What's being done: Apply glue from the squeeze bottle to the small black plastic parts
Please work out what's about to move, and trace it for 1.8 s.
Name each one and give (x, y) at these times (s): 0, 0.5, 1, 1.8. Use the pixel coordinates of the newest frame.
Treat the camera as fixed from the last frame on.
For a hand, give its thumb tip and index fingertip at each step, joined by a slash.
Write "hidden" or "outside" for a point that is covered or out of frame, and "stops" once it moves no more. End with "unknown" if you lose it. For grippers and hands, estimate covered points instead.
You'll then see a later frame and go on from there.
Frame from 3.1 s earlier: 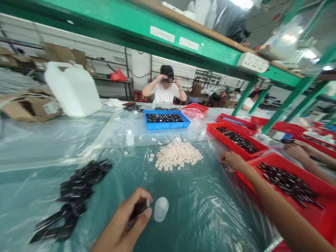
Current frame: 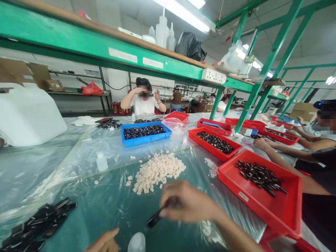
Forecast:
translucent glue squeeze bottle: (137, 244) (137, 244) (137, 244) (141, 232)
right hand: (159, 225)/(164, 213) (195, 161)/(196, 159) (143, 226)/(134, 227) (142, 242)/(140, 227)

